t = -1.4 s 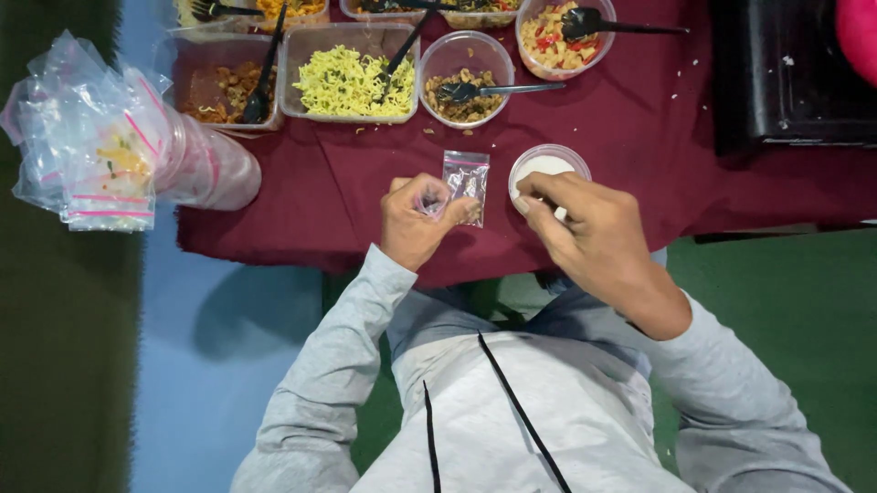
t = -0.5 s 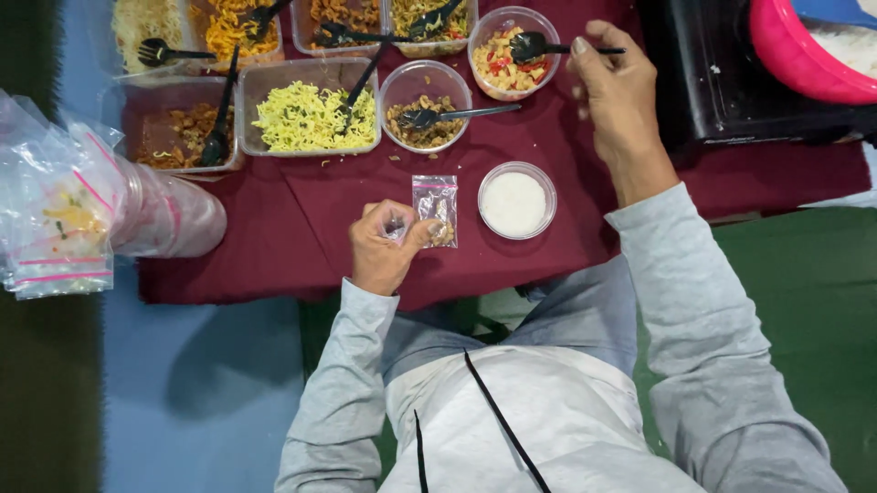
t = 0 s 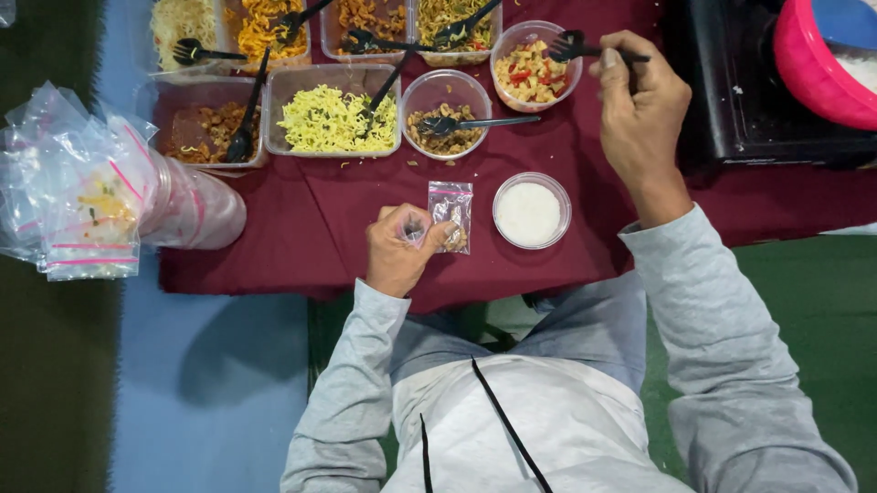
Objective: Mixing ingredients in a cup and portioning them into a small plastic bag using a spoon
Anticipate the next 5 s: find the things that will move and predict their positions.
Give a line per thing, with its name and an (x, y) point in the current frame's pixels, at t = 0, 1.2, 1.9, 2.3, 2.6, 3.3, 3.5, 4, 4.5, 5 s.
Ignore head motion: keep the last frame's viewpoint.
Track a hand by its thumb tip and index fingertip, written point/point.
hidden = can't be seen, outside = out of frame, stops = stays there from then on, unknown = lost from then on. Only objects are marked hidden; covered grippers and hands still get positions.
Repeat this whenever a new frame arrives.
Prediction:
black plastic spork: (596, 52) (591, 68) (570, 74) (583, 73) (597, 62) (511, 161) (486, 178) (457, 199) (462, 179) (469, 161)
small open clear zip bag: (412, 230) (413, 232) (414, 231) (415, 231) (416, 230) (417, 228) (414, 228) (421, 219) (442, 174) (443, 180)
left hand: (449, 224)/(427, 234) (449, 223)/(430, 236) (452, 222)/(430, 234) (451, 222)/(430, 236) (452, 222)/(430, 235) (450, 219)/(427, 234) (444, 222)/(424, 230) (446, 224)/(427, 219) (467, 172)/(454, 159) (475, 177)/(453, 169)
right hand: (609, 52)/(600, 44) (610, 54)/(591, 58) (581, 59)/(568, 76) (604, 49)/(584, 66) (624, 39)/(601, 55) (532, 134)/(511, 154) (504, 155)/(487, 169) (467, 183)/(461, 199) (463, 173)/(447, 161) (473, 157)/(460, 146)

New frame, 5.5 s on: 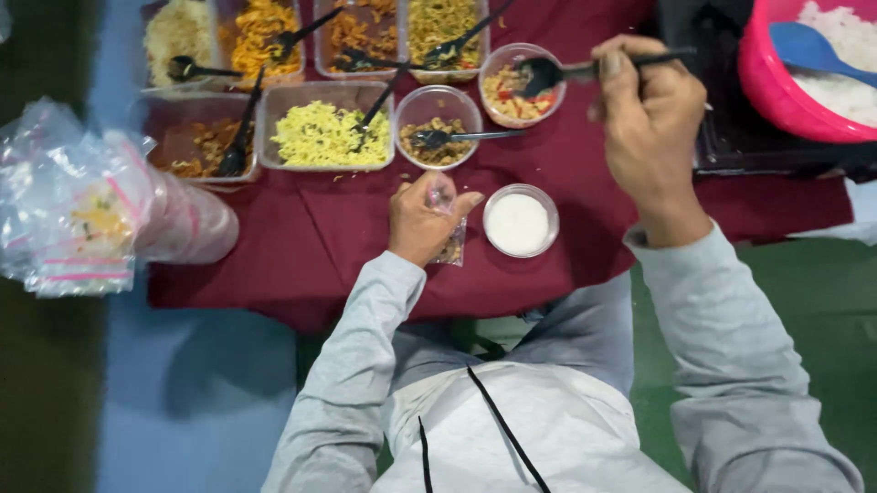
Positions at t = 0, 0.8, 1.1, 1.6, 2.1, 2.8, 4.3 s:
black plastic spork: (595, 66) (569, 77) (576, 80) (577, 80) (565, 75) (560, 68) (519, 162)
right hand: (608, 52)/(588, 67) (579, 67)/(567, 79) (593, 64)/(580, 75) (595, 64)/(579, 75) (577, 62)/(565, 78) (570, 57)/(556, 73) (531, 149)/(522, 150)

